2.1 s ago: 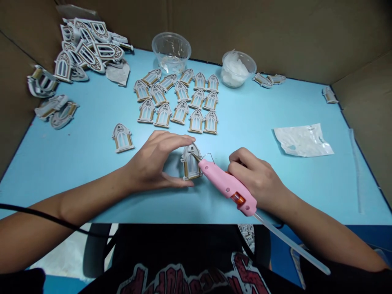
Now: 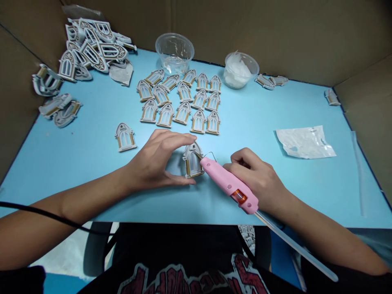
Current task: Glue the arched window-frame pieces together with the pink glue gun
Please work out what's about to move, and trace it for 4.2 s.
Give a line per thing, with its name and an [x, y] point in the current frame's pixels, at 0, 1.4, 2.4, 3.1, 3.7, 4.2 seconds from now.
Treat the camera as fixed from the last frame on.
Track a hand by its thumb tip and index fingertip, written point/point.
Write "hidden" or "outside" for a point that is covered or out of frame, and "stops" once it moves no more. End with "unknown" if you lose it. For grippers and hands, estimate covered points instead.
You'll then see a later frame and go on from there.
pink glue gun: [230, 184] [260, 135] [245, 164] [227, 183] stops
left hand: [197, 182]/[197, 143] [179, 174]/[189, 136] [181, 175]/[188, 142] [193, 176]/[198, 151] stops
right hand: [235, 170]/[228, 178] [252, 145]/[248, 143] [236, 166]/[242, 170] [231, 175]/[235, 184] [233, 172]/[236, 185] [233, 171]/[235, 186]

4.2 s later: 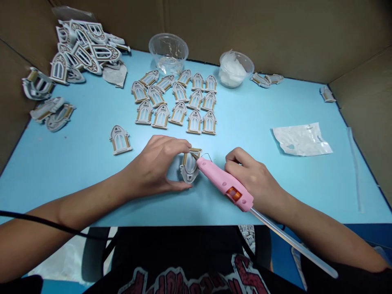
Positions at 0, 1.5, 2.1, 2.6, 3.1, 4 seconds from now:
pink glue gun: [225, 184] [229, 178] [230, 155] [258, 129] [257, 131] [290, 106]
white and gold arched window piece: [190, 165] [188, 160] [185, 157] [203, 179] [241, 137] hidden
left hand: [192, 179]/[191, 153] [189, 174]/[185, 154] [186, 169]/[183, 157] [190, 190]/[203, 158] [190, 200]/[213, 170] [133, 143]/[116, 117]
right hand: [230, 172]/[232, 187] [225, 171]/[217, 167] [231, 159]/[228, 155] [254, 140]/[250, 133] [254, 141]/[248, 132] [269, 123]/[267, 110]

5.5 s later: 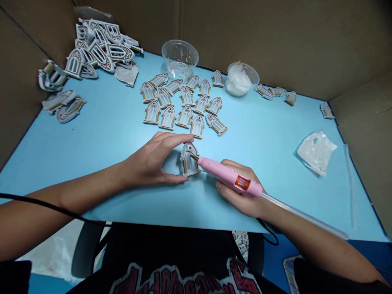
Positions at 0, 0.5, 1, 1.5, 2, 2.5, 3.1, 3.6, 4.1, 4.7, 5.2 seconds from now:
pink glue gun: [230, 177] [230, 181] [232, 180] [232, 182] [232, 180] [230, 182] [231, 181] [232, 182] [232, 182] [250, 180] [256, 168]
white and gold arched window piece: [190, 160] [192, 163] [193, 163] [194, 163] [195, 161] [195, 162] [196, 161] [196, 161] [194, 161] [186, 160] [174, 152]
left hand: [187, 175]/[196, 138] [191, 177]/[196, 149] [192, 180]/[195, 149] [192, 179]/[198, 148] [192, 180]/[199, 147] [191, 181]/[197, 147] [191, 181]/[198, 145] [191, 182]/[199, 148] [191, 182]/[198, 149] [184, 180]/[185, 145] [174, 177]/[174, 140]
right hand: [218, 182]/[225, 188] [219, 187]/[230, 192] [220, 185]/[233, 191] [220, 186]/[233, 191] [220, 186]/[233, 191] [219, 187]/[231, 192] [220, 184]/[233, 191] [219, 185]/[234, 192] [219, 185]/[227, 190] [228, 183]/[228, 185] [233, 175]/[230, 172]

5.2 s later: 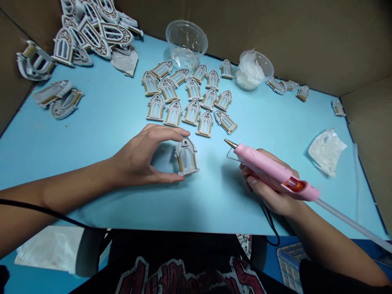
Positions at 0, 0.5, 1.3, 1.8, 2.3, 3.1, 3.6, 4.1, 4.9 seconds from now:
pink glue gun: [274, 173] [259, 177] [249, 175] [272, 171] [266, 170] [248, 183] stops
white and gold arched window piece: [186, 157] [191, 164] [210, 164] [206, 155] [206, 158] [209, 167] stops
left hand: [183, 181]/[185, 142] [186, 185]/[188, 145] [206, 181]/[214, 141] [202, 176]/[201, 132] [202, 181]/[204, 138] [203, 187]/[213, 151] stops
right hand: [246, 178]/[244, 176] [238, 183]/[234, 181] [237, 185]/[250, 191] [245, 177]/[250, 179] [242, 175]/[248, 180] [238, 190]/[252, 197] [239, 190]/[256, 196] [239, 191]/[257, 199] [241, 191]/[245, 197]

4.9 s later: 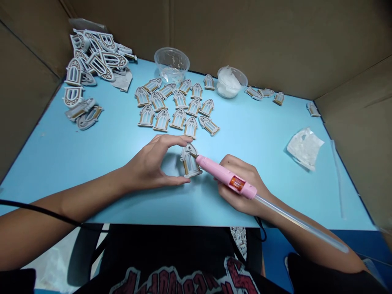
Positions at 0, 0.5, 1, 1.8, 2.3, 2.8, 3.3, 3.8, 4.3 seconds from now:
pink glue gun: [227, 176] [229, 176] [226, 178] [258, 140] [259, 135] [259, 134] [256, 137] [254, 139] [226, 166]
left hand: [189, 181]/[189, 146] [188, 180]/[188, 147] [189, 179]/[188, 147] [185, 175]/[185, 143] [175, 166]/[187, 155] [179, 167]/[186, 154] [179, 168]/[173, 153] [181, 181]/[187, 135] [180, 176]/[187, 142]
right hand: [221, 184]/[223, 188] [223, 183]/[222, 186] [221, 185]/[222, 188] [241, 152]/[240, 149] [242, 147]/[241, 144] [241, 147]/[241, 144] [239, 148]/[239, 145] [235, 151]/[236, 146] [220, 173]/[223, 177]

